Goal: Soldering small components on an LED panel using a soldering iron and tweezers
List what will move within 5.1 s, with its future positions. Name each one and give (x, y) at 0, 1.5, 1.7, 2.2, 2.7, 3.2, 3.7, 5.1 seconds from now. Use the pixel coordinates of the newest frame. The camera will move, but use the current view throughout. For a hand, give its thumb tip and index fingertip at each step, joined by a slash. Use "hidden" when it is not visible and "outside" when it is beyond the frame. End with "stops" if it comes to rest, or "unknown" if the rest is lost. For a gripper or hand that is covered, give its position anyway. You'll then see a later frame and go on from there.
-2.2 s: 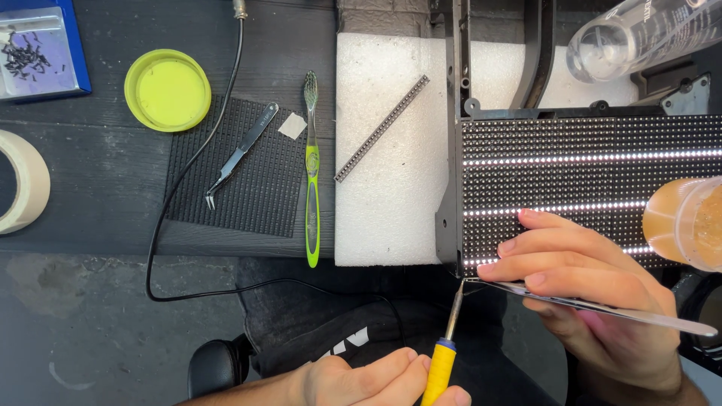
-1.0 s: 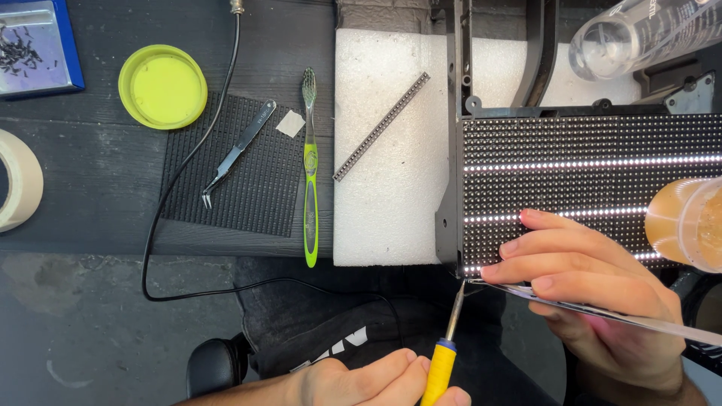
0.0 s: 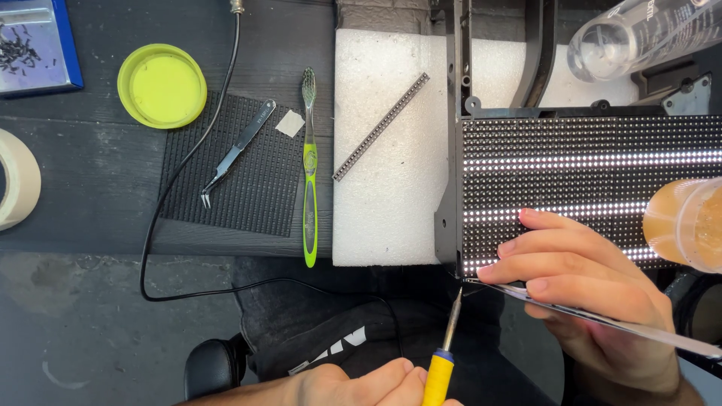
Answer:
silver tweezers with holes: (604, 320) (592, 323) (591, 323) (591, 326) stops
right hand: (547, 312)/(530, 292) (530, 310)/(528, 302) stops

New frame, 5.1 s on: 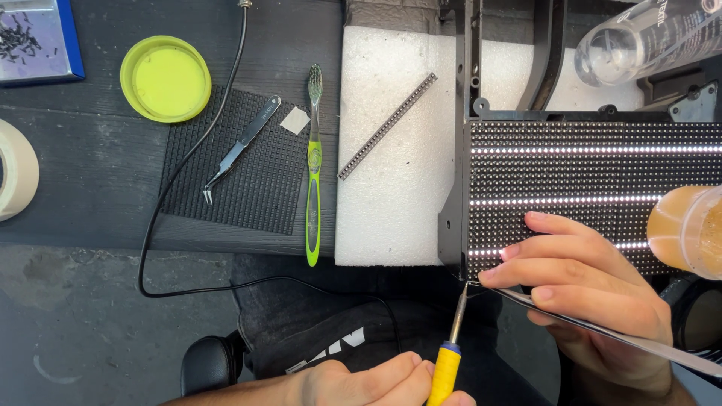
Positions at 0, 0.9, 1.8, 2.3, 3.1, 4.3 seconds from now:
yellow and blue soldering iron: (446, 372) (441, 382) (431, 390) (406, 392) (441, 390) outside
silver tweezers with holes: (604, 330) (604, 330) (623, 320) (632, 329) outside (250, 143)
left hand: (450, 384)/(465, 398) (433, 390)/(443, 382) (388, 382)/(391, 394) (372, 378)/(392, 391) outside (221, 250)/(224, 245)
right hand: (547, 313)/(540, 305) (550, 313)/(544, 305) (596, 314)/(590, 294) (593, 319)/(583, 291) outside outside

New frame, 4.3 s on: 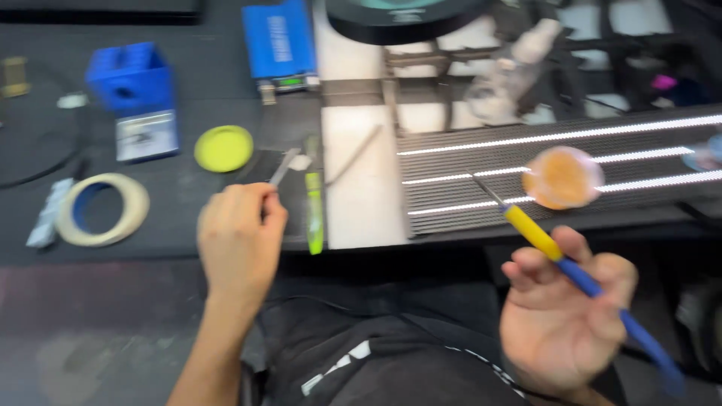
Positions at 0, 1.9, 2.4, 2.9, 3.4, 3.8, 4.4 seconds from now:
yellow and blue soldering iron: (534, 233) hidden hidden outside outside outside (622, 235)
silver tweezers with holes: (279, 175) (264, 187) stops
blue spool of solder wire: (702, 157) (702, 157) (702, 157) (702, 157) (717, 125) outside (392, 204)

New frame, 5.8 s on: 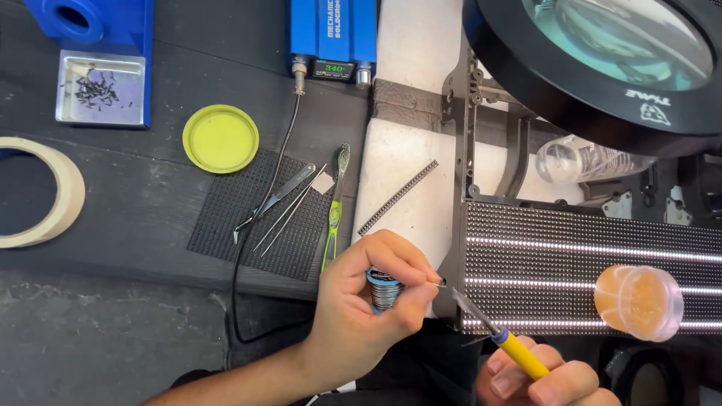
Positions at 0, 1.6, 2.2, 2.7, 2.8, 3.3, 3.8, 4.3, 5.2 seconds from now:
yellow and blue soldering iron: (523, 358) (520, 350) (520, 350) (523, 348) (529, 348) (566, 369) outside outside outside
silver tweezers with holes: (289, 211) (289, 211) (289, 211) (289, 211) (289, 211) (289, 211) (303, 190) (424, 350) (425, 366)
blue spool of solder wire: (385, 290) (387, 287) (385, 286) (369, 273) (290, 227) (178, 208) (185, 213) stops
left hand: (433, 288)/(416, 286) (434, 287)/(417, 283) (434, 286)/(412, 282) (408, 266)/(391, 265) (284, 242)/(304, 216) (212, 229)/(193, 199) (334, 232)/(341, 194) (534, 365)/(528, 333) (533, 353)/(516, 327)
right hand: (516, 386)/outside (556, 384)/(551, 405) (538, 381)/(548, 402) (499, 349)/(505, 386) (544, 392)/(537, 393) (546, 355)/(524, 333) outside outside outside

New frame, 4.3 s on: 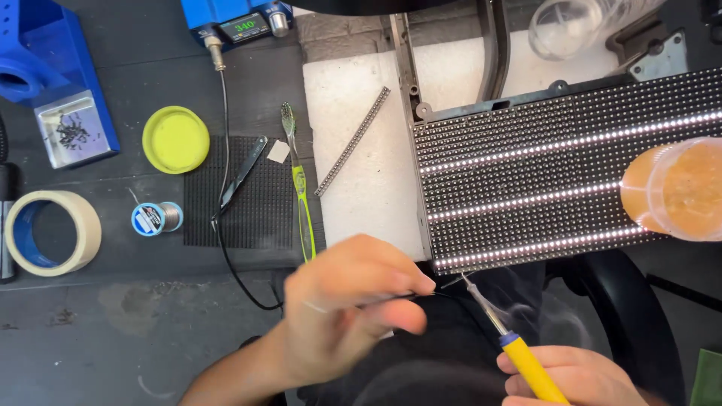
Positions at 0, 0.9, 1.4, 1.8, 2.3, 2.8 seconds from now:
yellow and blue soldering iron: (534, 372) (510, 371) (508, 368) stops
silver tweezers with holes: (378, 301) (393, 306) (395, 304) (398, 304) (403, 306) (408, 306)
left hand: (408, 317)/(395, 283) (436, 299)/(420, 270) (437, 296)/(420, 267) (439, 294)/(423, 268) (445, 294)/(427, 269) (448, 294)/(431, 268)
right hand: outside/(509, 398) (522, 403)/(512, 377) (527, 404)/(510, 374) (538, 402)/(517, 363) (534, 397)/(510, 358) (538, 385)/(506, 361)

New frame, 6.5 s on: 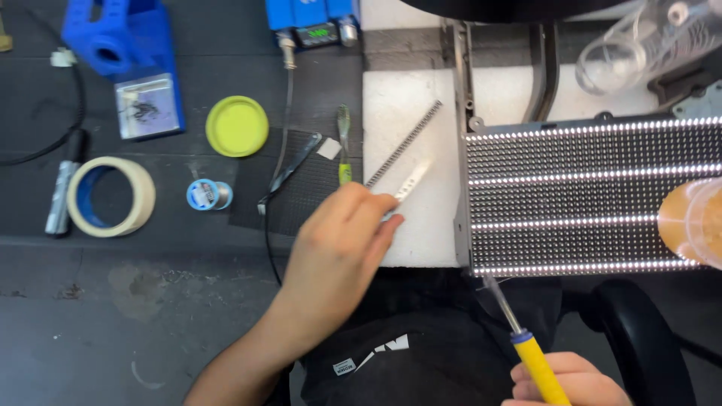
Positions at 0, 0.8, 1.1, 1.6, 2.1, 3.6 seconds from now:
yellow and blue soldering iron: (539, 371) (58, 403) outside outside (145, 339) (177, 309)
blue spool of solder wire: (209, 195) (209, 195) (209, 195) (236, 243) (403, 271) (380, 298)
left hand: (399, 218)/(394, 202) outside outside outside (81, 405)/(72, 381) (100, 349)/(110, 326)
right hand: outside/(509, 394) outside/(200, 379) (136, 302)/(100, 255) (156, 322)/(118, 309) (355, 322)/(350, 279) (323, 317)/(324, 282)

